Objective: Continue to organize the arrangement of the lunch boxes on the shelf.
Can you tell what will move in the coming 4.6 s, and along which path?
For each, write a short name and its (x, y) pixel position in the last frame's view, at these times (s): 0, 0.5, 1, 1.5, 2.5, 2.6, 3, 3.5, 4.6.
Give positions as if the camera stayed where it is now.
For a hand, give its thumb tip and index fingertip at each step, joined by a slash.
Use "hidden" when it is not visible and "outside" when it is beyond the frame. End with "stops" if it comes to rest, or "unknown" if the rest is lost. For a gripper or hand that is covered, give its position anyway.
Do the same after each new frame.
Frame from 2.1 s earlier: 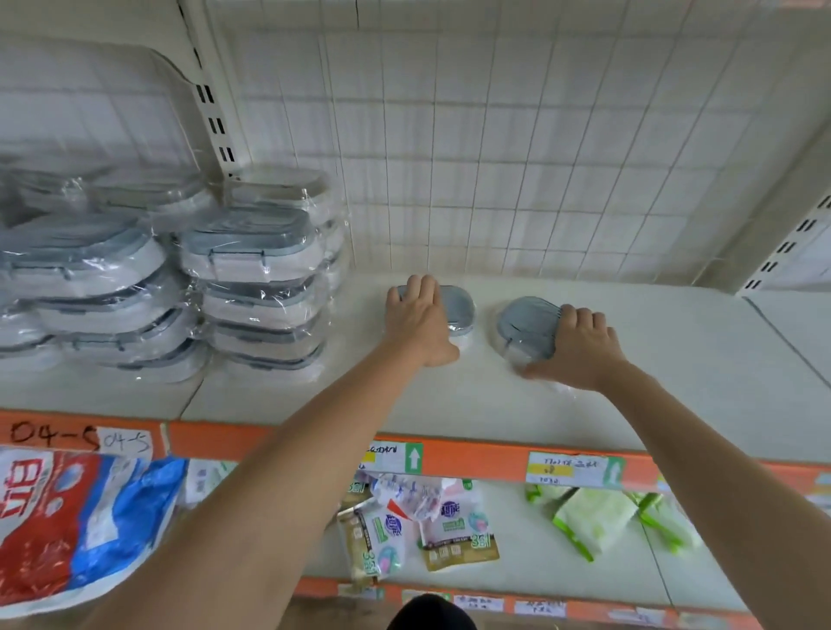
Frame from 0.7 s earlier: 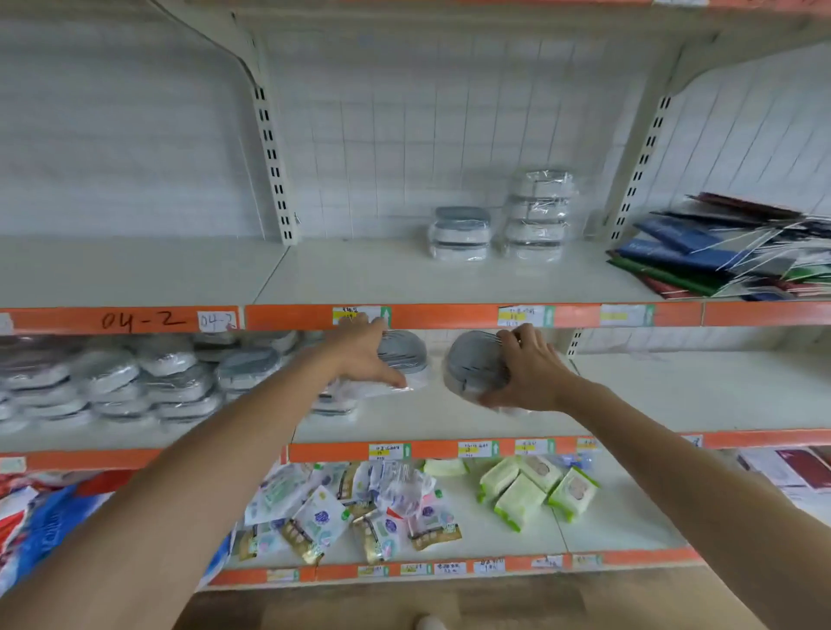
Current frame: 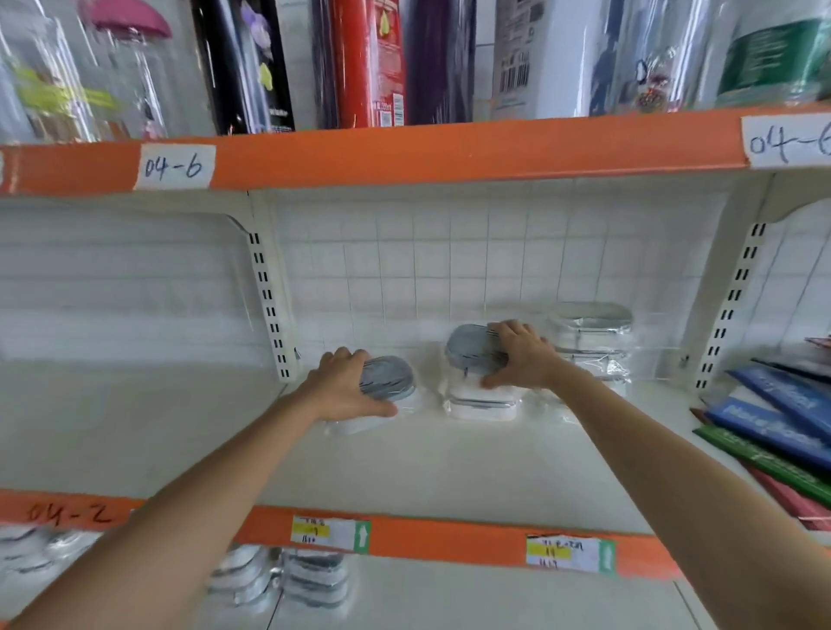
blue-lidded lunch box: (374, 387) (420, 331) (488, 330) (488, 329) (488, 324) (488, 324) (488, 324) (488, 324) hidden
left hand: (397, 409)/(375, 361) (437, 348)/(419, 306) (509, 349)/(495, 307) (506, 343)/(492, 300) (448, 352)/(432, 318) (427, 366)/(417, 349) (337, 441)/(326, 441) (253, 520)/(244, 523) (280, 610)/(277, 578)
right hand: (479, 384)/(488, 324) (480, 371)/(484, 319) (568, 340)/(570, 305) (571, 335)/(565, 298) (482, 351)/(474, 309) (463, 360)/(453, 321) (395, 443)/(380, 420) (310, 524)/(302, 500) (319, 568)/(361, 514)

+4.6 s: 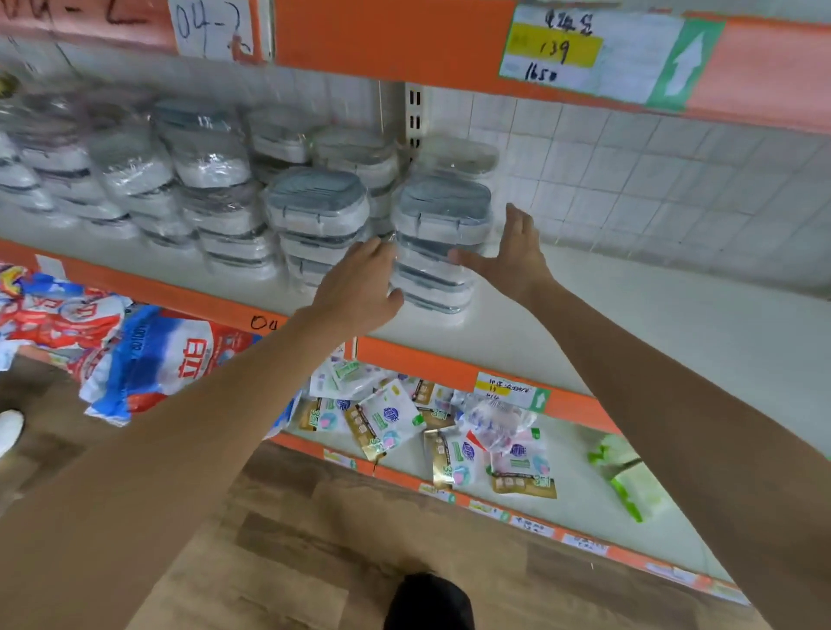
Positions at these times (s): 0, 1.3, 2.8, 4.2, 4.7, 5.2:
blue-lidded lunch box: (443, 210) (534, 314) (515, 404) outside outside outside
blue-lidded lunch box: (439, 253) (438, 242) (359, 355) (754, 36) outside outside
left hand: (398, 285)/(393, 253) (435, 270)/(455, 214) (348, 432)/(349, 305) outside outside outside
right hand: (450, 252)/(507, 205) (510, 346)/(570, 302) (485, 462)/(555, 371) outside outside outside

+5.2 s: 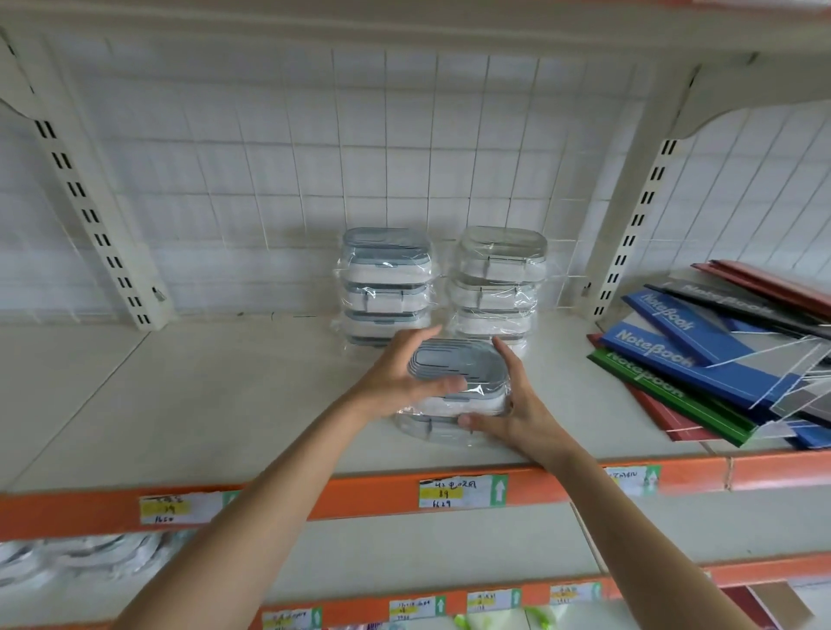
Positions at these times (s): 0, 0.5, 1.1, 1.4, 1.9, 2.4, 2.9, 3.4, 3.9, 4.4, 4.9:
blue-lidded lunch box: (452, 413) (453, 415) (503, 409) (519, 401) stops
blue-lidded lunch box: (456, 374) (454, 374) (507, 367) (524, 359) (523, 360) (524, 370) stops
blue-lidded lunch box: (216, 533) (216, 533) (216, 533) (216, 533) (216, 533) (216, 533) (216, 533) (216, 533) (216, 533) (208, 525) (273, 540)
left hand: (469, 385)/(442, 327) (419, 417)/(412, 361) (493, 411)/(463, 390) (510, 402)/(483, 390) (501, 401)/(478, 379) (405, 404)/(401, 387) (209, 501)/(209, 502) outside outside (150, 622)/(157, 589) (216, 569)/(214, 516)
right hand: (458, 421)/(491, 340) (457, 420)/(491, 339) (518, 412)/(534, 336) (535, 407)/(550, 329) (534, 404)/(556, 325) (451, 398)/(435, 356) (256, 489)/(236, 456) outside/(123, 613) outside/(196, 574) (206, 560)/(234, 492) (262, 582)/(297, 522)

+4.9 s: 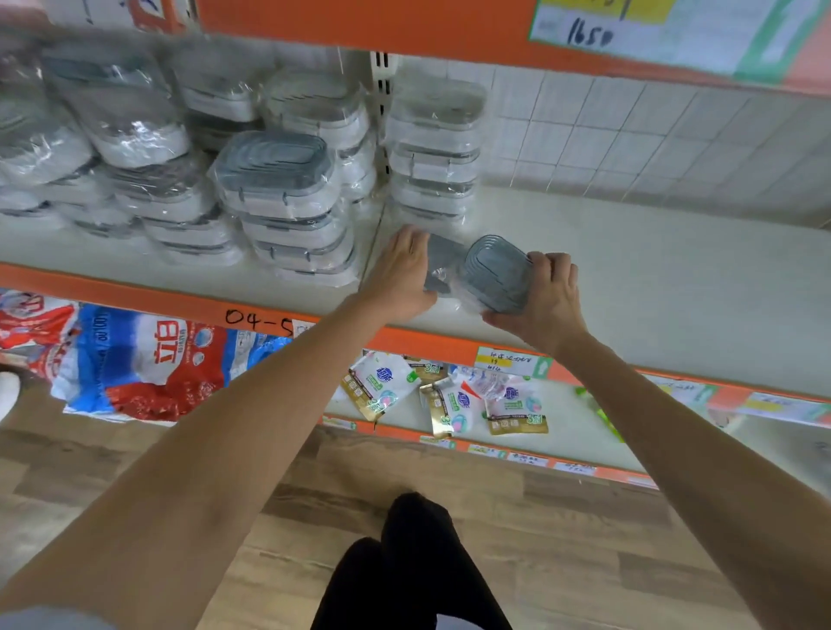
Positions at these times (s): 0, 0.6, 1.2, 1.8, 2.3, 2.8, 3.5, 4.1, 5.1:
blue-lidded lunch box: (497, 274) (535, 339) (456, 428) outside hidden hidden hidden hidden hidden
blue-lidded lunch box: (434, 266) (440, 298) (306, 395) outside hidden hidden hidden hidden hidden
left hand: (427, 289)/(421, 230) (440, 337)/(431, 259) (296, 478)/(284, 343) (290, 70)/outside unknown
right hand: (483, 316)/(527, 261) (520, 379)/(565, 322) (465, 509)/(489, 367) (770, 156)/outside unknown

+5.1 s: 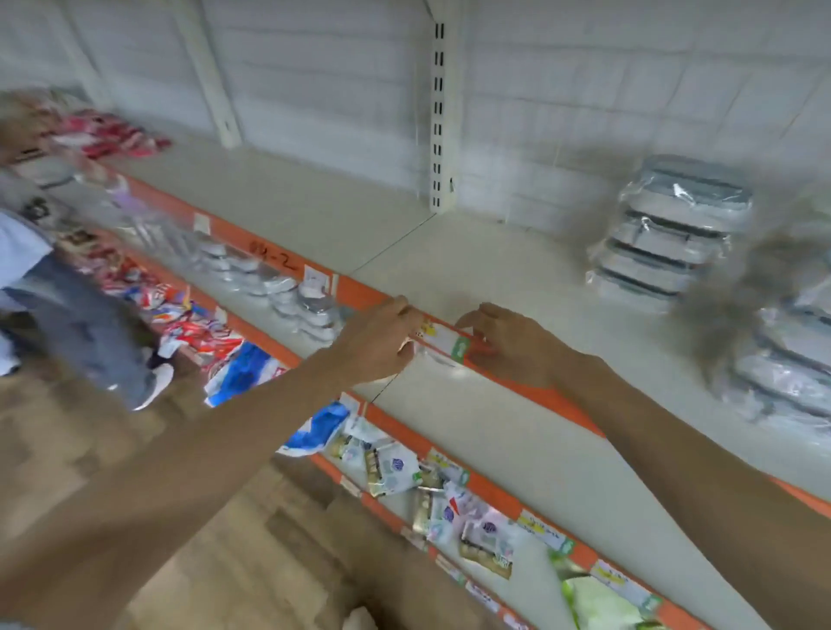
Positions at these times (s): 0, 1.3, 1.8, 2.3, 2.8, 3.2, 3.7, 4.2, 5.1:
green-lidded lunch box: hidden (436, 320) (436, 320) (448, 323) (481, 380) (474, 397) (470, 396) (455, 419) (433, 421)
green-lidded lunch box: (441, 339) (441, 339) (441, 339) (441, 339) (445, 335) (450, 337) (436, 393) (416, 401) (365, 375)
left hand: (408, 339)/(412, 325) (341, 406)/(344, 392) (411, 354)/(411, 342) (429, 346)/(427, 320) (441, 352)/(459, 312) (454, 365)/(455, 321) (439, 418)/(437, 374) (411, 424)/(425, 376) (340, 419)/(393, 343)
right hand: (466, 351)/(458, 323) (375, 405)/(397, 379) (439, 345)/(474, 328) (445, 331)/(478, 311) (477, 388)/(505, 384) (464, 407)/(502, 393) (453, 405)/(496, 399) (438, 430)/(484, 416) (421, 472)/(480, 393)

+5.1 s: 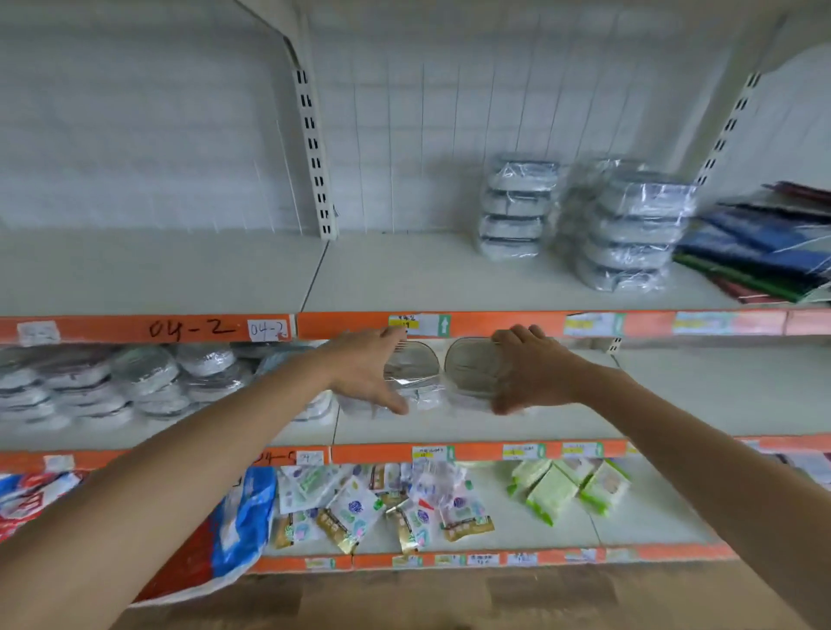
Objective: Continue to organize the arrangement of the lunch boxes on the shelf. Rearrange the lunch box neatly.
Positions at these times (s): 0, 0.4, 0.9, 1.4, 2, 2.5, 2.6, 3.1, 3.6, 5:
green-lidded lunch box: (480, 370) (554, 276) (525, 273) (520, 272) (525, 279) (526, 280) (524, 280) (522, 277) stops
green-lidded lunch box: (400, 372) (468, 271) (430, 281) (448, 253) (522, 252) (523, 253) (521, 252) (518, 249) stops
left hand: (409, 412)/(406, 336) (487, 302)/(468, 243) (449, 309)/(422, 254) (461, 276)/(428, 235) (527, 278)/(509, 224) (528, 277)/(504, 221) (523, 277)/(501, 221) (525, 276)/(480, 229) (463, 300)/(450, 304) (332, 429)/(320, 421)
right hand: (490, 413)/(490, 339) (554, 318)/(561, 255) (527, 302)/(522, 250) (521, 302)/(517, 248) (526, 296)/(553, 253) (529, 293)/(538, 265) (530, 291)/(540, 263) (532, 286)/(542, 262) (545, 291)/(554, 278) (382, 408)/(381, 376)

